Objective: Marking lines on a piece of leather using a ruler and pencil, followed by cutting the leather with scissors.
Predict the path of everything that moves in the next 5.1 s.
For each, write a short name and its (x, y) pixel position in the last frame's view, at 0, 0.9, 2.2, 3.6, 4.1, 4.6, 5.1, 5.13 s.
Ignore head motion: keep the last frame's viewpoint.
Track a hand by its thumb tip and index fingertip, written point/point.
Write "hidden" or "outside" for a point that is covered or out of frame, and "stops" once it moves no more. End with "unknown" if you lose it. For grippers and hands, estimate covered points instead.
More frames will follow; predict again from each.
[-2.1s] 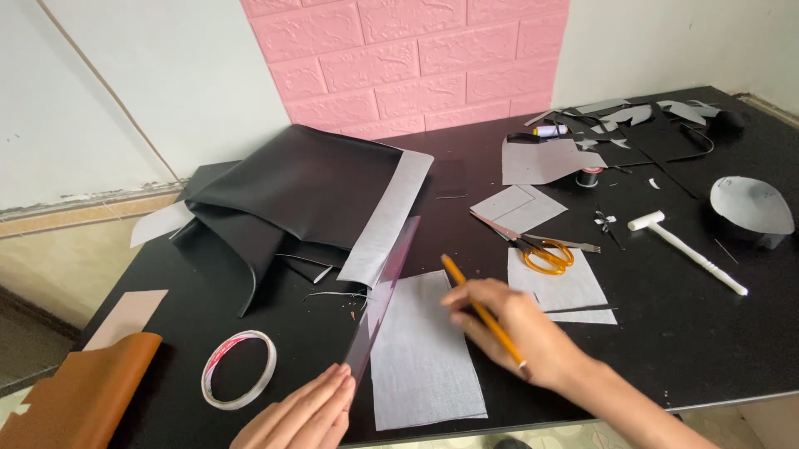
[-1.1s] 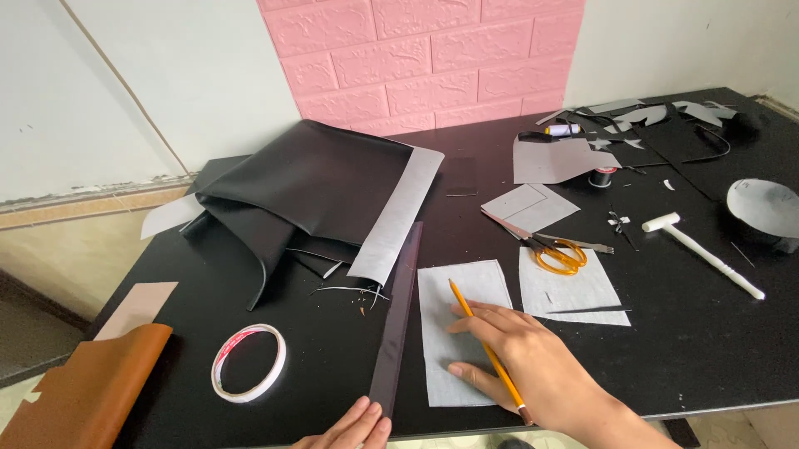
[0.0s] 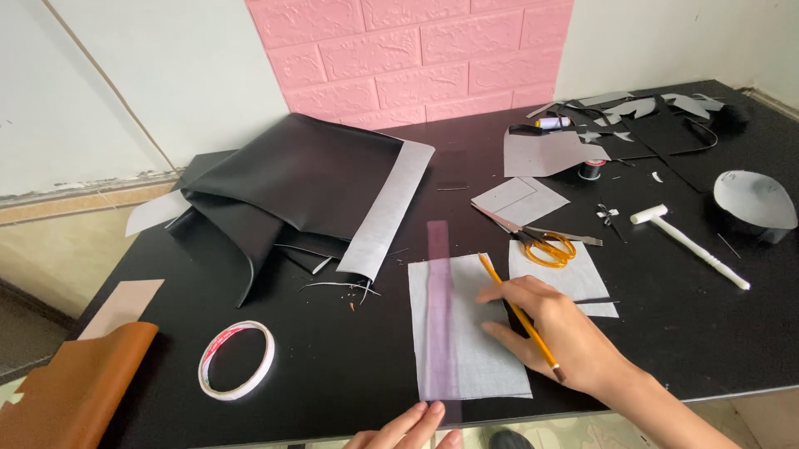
translucent purple ruler: (441, 319) (433, 314) (427, 314) (387, 312) (395, 307) (303, 158) (317, 366) (319, 369)
yellow pencil: (521, 317) (491, 357) (475, 363) (452, 383) (528, 344) (479, 340) (463, 324) (461, 323)
grey rectangular leather piece: (466, 328) (460, 327) (461, 324) (443, 341) (422, 354) (421, 349) (420, 363) (419, 364)
left hand: (451, 429)/(441, 410) (441, 426)/(453, 416) (425, 402)/(426, 367) (332, 337)/(331, 301) (361, 337)/(354, 324) (258, 273)/(268, 259) (305, 361)/(328, 360) (311, 368)/(332, 366)
right hand: (487, 327)/(480, 301) (452, 368)/(448, 346) (437, 378)/(431, 352) (445, 429)/(450, 422) (487, 350)/(483, 342) (471, 349)/(439, 342) (452, 342)/(430, 330) (431, 330)/(425, 330)

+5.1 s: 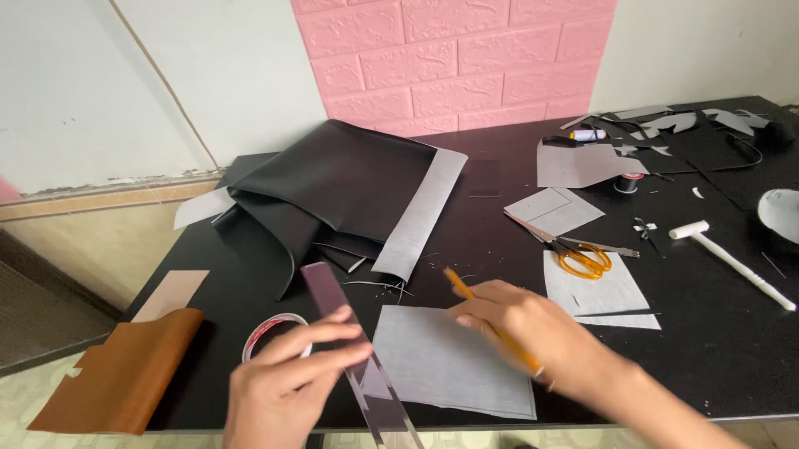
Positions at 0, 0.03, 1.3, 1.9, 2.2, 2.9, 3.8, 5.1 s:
translucent purple ruler: (360, 355) (361, 358) (473, 361) (476, 351) (474, 341) stops
yellow pencil: (496, 327) (496, 324) (512, 326) (522, 315) (539, 306) (544, 303) (504, 242) (536, 263)
grey rectangular leather piece: (452, 362) (453, 362) (441, 376) (444, 374) (445, 356) stops
left hand: (348, 351)/(370, 350) (353, 357)/(374, 356) (452, 366)/(480, 353) (479, 372)/(465, 304) (477, 351)/(464, 289) stops
right hand: (485, 343)/(463, 331) (466, 329)/(459, 330) (481, 327)/(469, 313) (493, 314)/(479, 300) (507, 297)/(491, 290) (510, 294)/(495, 289) (488, 251)/(492, 248) (526, 234)/(488, 248)

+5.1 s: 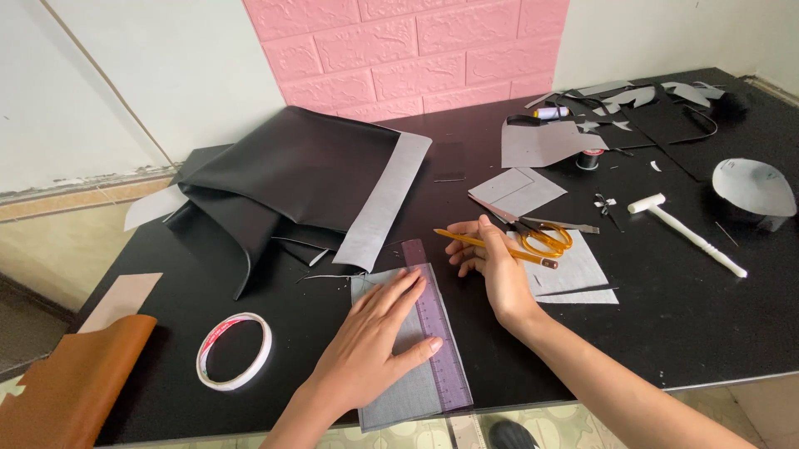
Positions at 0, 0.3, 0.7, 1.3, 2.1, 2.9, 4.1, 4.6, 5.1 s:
right hand: (485, 218)/(448, 234) (485, 218)/(447, 235) (482, 221)/(450, 231) (456, 232)/(446, 260) (455, 232)/(446, 261) (459, 229)/(448, 259) (461, 229)/(452, 267) (461, 236)/(456, 276) (455, 240)/(458, 284)

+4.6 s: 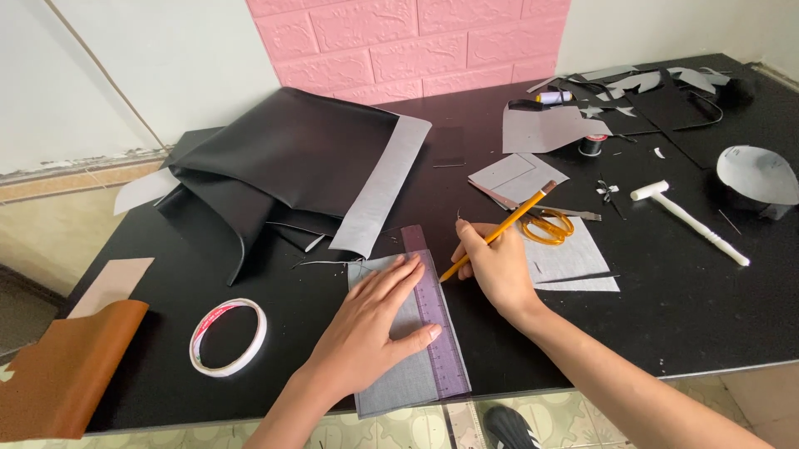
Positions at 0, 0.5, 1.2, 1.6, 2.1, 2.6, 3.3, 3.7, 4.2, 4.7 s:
yellow pencil: (497, 232) (492, 233) (492, 232) (481, 240) (486, 238) (486, 241) (495, 245) (492, 259) (495, 254) (500, 287)
right hand: (460, 222)/(455, 262) (454, 226)/(457, 271) (453, 226)/(458, 272) (444, 239)/(458, 283) (445, 234)/(459, 278) (441, 239)/(455, 280) (451, 242)/(463, 285) (445, 263)/(471, 304) (443, 258)/(467, 297) (447, 297)/(489, 332)

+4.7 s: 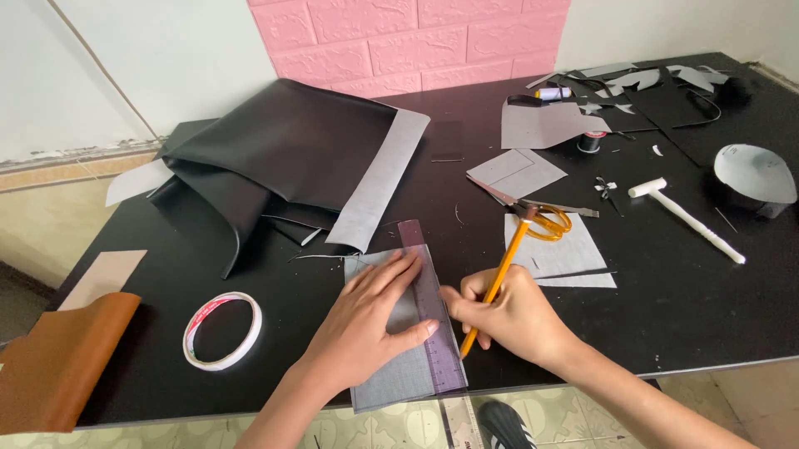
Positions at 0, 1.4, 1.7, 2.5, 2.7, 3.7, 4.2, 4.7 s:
translucent purple ruler: (429, 311) (428, 311) (427, 311) (410, 313) (438, 209) stops
yellow pencil: (498, 282) (480, 261) (466, 211) (472, 241) (465, 226) stops
grey rectangular leather piece: (402, 328) (402, 328) (402, 328) (402, 328) (402, 328) (402, 328) (399, 328) (389, 314)
left hand: (436, 324)/(420, 259) (436, 324)/(420, 259) (434, 323)/(419, 259) (405, 300)/(406, 263) (368, 286)/(375, 251) (333, 345)/(335, 303) unknown
right hand: (444, 291)/(486, 326) (428, 278)/(463, 311) (422, 222)/(449, 256) (470, 228)/(439, 215) (417, 273)/(407, 276) (435, 323)/(418, 301) (403, 406)/(391, 387) (460, 351)/(469, 346)

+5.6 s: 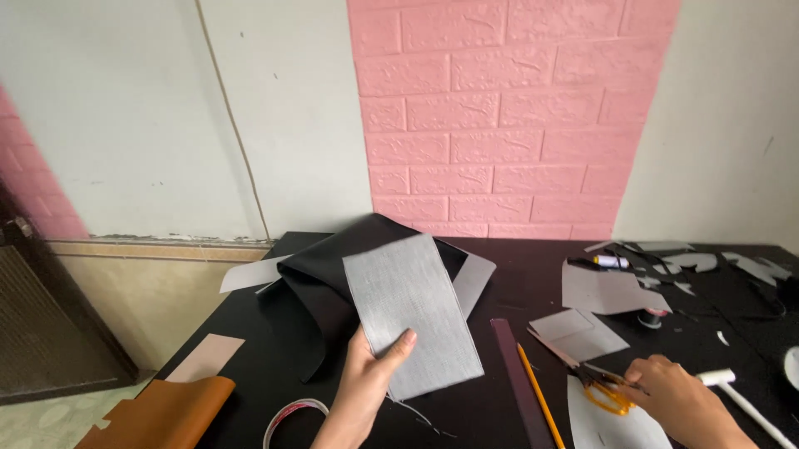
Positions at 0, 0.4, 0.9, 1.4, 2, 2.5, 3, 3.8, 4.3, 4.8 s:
grey rectangular leather piece: (412, 317) (401, 309) (389, 299) (394, 309) (388, 309) (387, 308) (375, 302) (380, 319) stops
orange-handled scissors: (586, 378) (586, 378) (586, 378) (586, 387) (571, 315) (470, 395) (475, 395) (471, 394) (469, 393) (458, 399)
thin metal blade tool: (608, 374) (609, 380) (615, 378) (621, 384) stops
left hand: (412, 332)/(405, 307) (400, 316)/(384, 292) (394, 303)/(379, 280) (400, 311)/(387, 289) (390, 305)/(379, 289) (389, 300)/(377, 284) (383, 302)/(374, 284) (384, 307)/(385, 306) (381, 301)/(381, 300) (380, 300)/(378, 296)
right hand: (620, 389)/(628, 388) (627, 392)/(632, 393) (651, 406)/(663, 413) (602, 401)/(625, 404) (564, 348)/(576, 357) (464, 419)/(473, 426) (454, 424)/(452, 416) unknown

